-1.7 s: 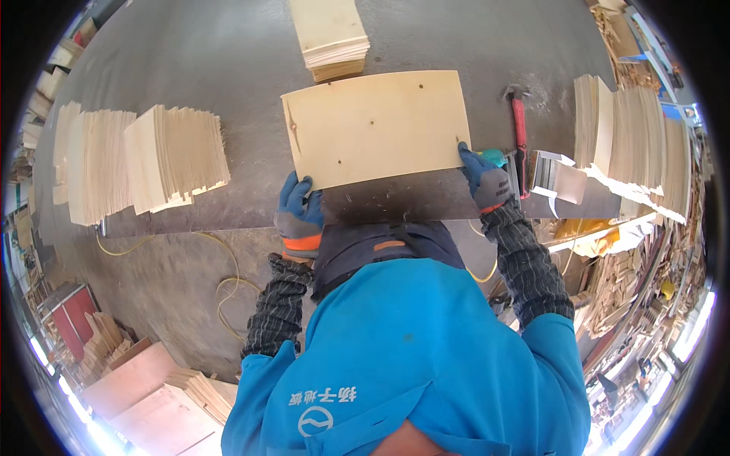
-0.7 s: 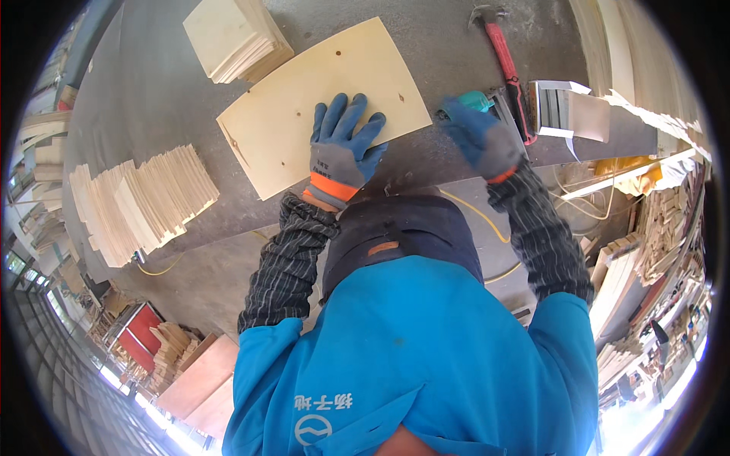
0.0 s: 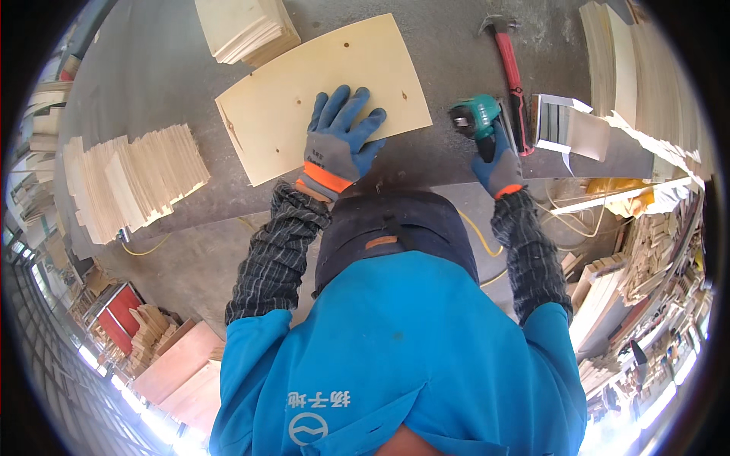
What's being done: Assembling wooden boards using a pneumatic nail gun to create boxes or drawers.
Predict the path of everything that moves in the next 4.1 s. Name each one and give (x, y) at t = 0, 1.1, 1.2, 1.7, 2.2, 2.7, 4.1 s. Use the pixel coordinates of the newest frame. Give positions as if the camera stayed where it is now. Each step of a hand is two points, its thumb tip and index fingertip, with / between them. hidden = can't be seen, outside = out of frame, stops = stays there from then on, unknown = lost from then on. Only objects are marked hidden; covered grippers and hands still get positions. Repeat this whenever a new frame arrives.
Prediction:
light plywood box: (324, 96) (318, 102) (318, 102) (319, 103) (320, 101) (303, 107) (359, 86)
teal pneumatic nail gun: (484, 128) (478, 167) (478, 167) (483, 171) (483, 168) (484, 207) (372, 201)
right hand: (477, 153)/(493, 120) (471, 193)/(467, 186) (470, 193)/(465, 180) (474, 196)/(469, 167) (473, 191)/(471, 164) (473, 231)/(472, 209) (370, 228)/(379, 221)

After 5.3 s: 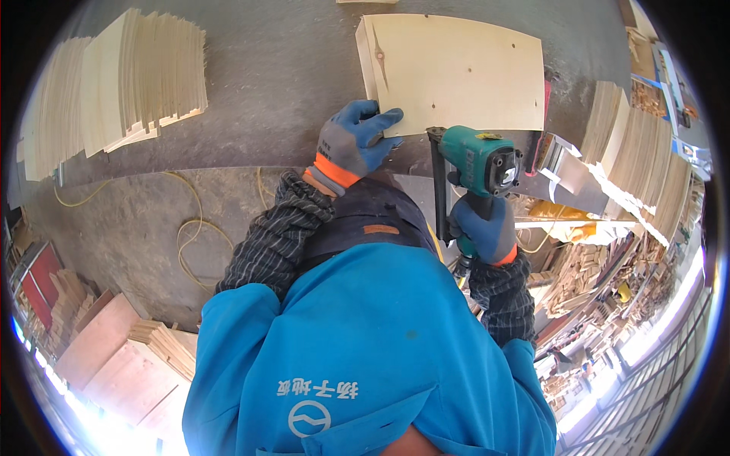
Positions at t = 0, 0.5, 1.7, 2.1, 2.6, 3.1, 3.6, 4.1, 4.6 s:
light plywood box: (456, 72) (456, 73) (456, 74) (455, 75) (452, 73) (452, 73) (454, 74) (433, 73) (437, 57)
teal pneumatic nail gun: (474, 185) (498, 182) (532, 181) (536, 180) (553, 181) (554, 180) (535, 199) (484, 172) (509, 133)
left hand: (396, 140)/(398, 115) (395, 139)/(397, 113) (388, 138)/(391, 113) (385, 138)/(388, 113) (381, 138)/(384, 113) (380, 138)/(384, 114) (363, 125)/(365, 97) (321, 49)/(332, 21) (337, 94)/(334, 81)
right hand: (459, 209)/(460, 211) (486, 202)/(479, 176) (518, 199)/(509, 176) (525, 195)/(516, 173) (543, 195)/(535, 171) (543, 191)/(535, 172) (522, 205)/(522, 201) (466, 195)/(473, 167) (483, 154)/(487, 132)

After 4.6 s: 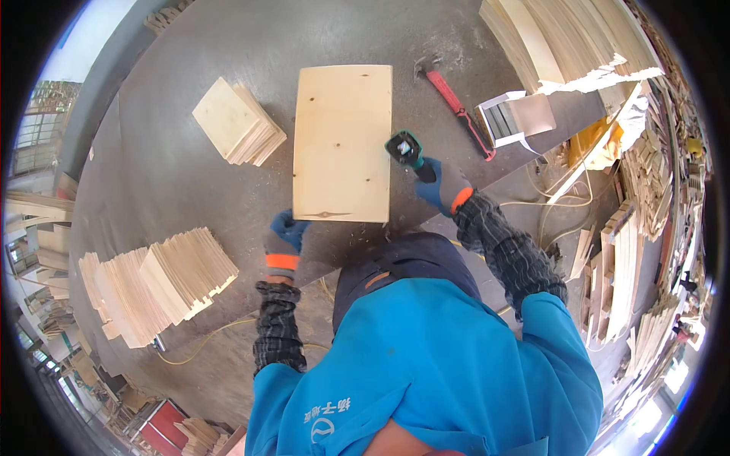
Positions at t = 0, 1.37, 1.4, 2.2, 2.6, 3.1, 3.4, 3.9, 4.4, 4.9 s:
light plywood box: (343, 144) (364, 116) (364, 116) (370, 129) (372, 135) (373, 143) (375, 145) (371, 134) (372, 129) (376, 126)
teal pneumatic nail gun: (413, 158) (474, 150) (474, 148) (459, 156) (456, 172) (452, 185) (452, 185) (456, 172) (474, 175) (421, 228)
left hand: (304, 220)/(298, 212) (364, 195)/(349, 173) (364, 195)/(349, 173) (365, 192)/(357, 158) (363, 190)/(357, 157) (360, 191)/(356, 157) (361, 189)/(359, 158) stops
right hand: (419, 187)/(417, 164) (468, 170)/(473, 162) (466, 169)/(471, 161) (449, 170)/(472, 152) (434, 187)/(452, 174) (362, 192)/(374, 183) (362, 188)/(374, 181) (434, 191)/(466, 176) (464, 190)/(473, 187) (434, 248)/(429, 244)

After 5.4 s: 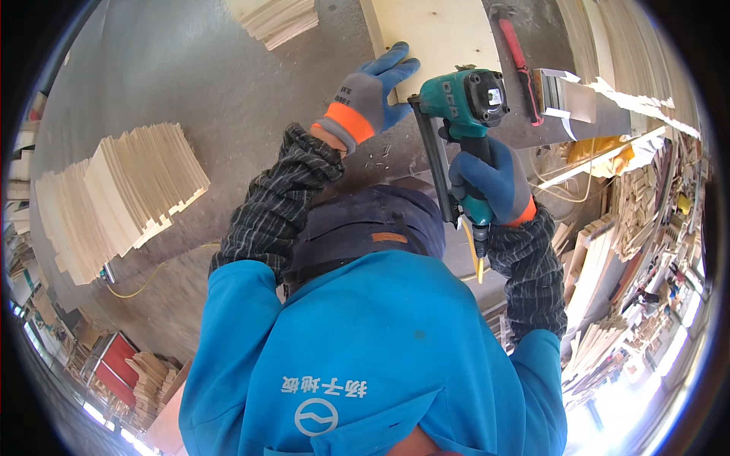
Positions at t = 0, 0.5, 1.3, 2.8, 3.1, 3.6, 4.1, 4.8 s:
teal pneumatic nail gun: (464, 135) (462, 131) (491, 130) (525, 135) (527, 133) (540, 136) stops
right hand: (465, 161)/(446, 149) (464, 161)/(447, 143) (491, 151)/(472, 137) (523, 147)/(507, 135) (524, 145)/(510, 129) (538, 146)/(522, 133) stops

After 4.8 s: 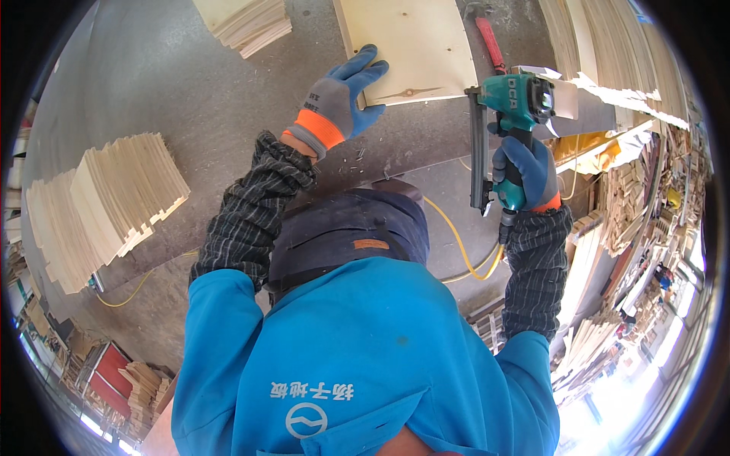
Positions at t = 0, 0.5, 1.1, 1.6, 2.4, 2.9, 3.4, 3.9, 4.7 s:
light plywood box: (405, 32) (406, 29) (405, 41) (400, 47) (425, 89) (415, 107) (416, 57) stops
teal pneumatic nail gun: (512, 132) (528, 168) (517, 199) (489, 248) (501, 225) (506, 199) (525, 119) (552, 163) (539, 151)
left hand: (380, 102)/(386, 67) (380, 101)/(385, 66) (341, 27)/outside outside (354, 73)/(322, 37) (331, 151)/(321, 111) (344, 110)/(324, 77) (420, 110)/(431, 83) (463, 106)/(469, 95)
right hand: (511, 140)/(496, 130) (523, 182)/(514, 184) (512, 208)/(506, 210) (488, 251)/(484, 255) (493, 229)/(490, 234) (500, 205)/(496, 209) (520, 123)/(516, 129) (547, 174)/(537, 173) (541, 161)/(528, 156)

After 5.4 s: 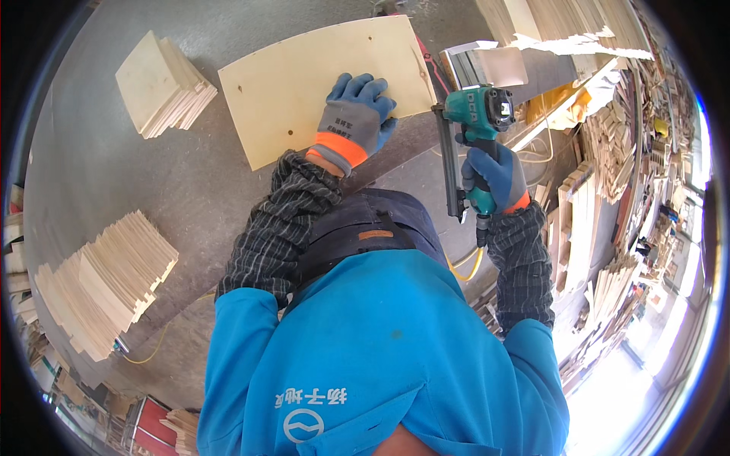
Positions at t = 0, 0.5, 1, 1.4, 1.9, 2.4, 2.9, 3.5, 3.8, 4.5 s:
light plywood box: (327, 85) (327, 85) (328, 84) (325, 83) (329, 68) (317, 81) (327, 68) (319, 72) (313, 73) (312, 71)
teal pneumatic nail gun: (476, 138) (476, 139) (506, 169) (482, 163) (466, 161) (464, 168) (473, 168) (387, 167) (350, 164) (355, 159)
left hand: (389, 117)/(389, 103) (389, 117)/(388, 104) (352, 134)/(347, 98) (288, 147)/(267, 116) (269, 125)/(256, 96) (272, 161)/(243, 138) (301, 153)/(276, 126) (301, 154)/(287, 128) stops
right hand: (476, 151)/(463, 141) (475, 152)/(464, 144) (503, 183)/(489, 164) (478, 173)/(472, 172) (465, 172)/(461, 172) (460, 182)/(456, 183) (469, 182)/(463, 177) (389, 192)/(387, 188) (354, 184)/(349, 177) (356, 178)/(347, 162)

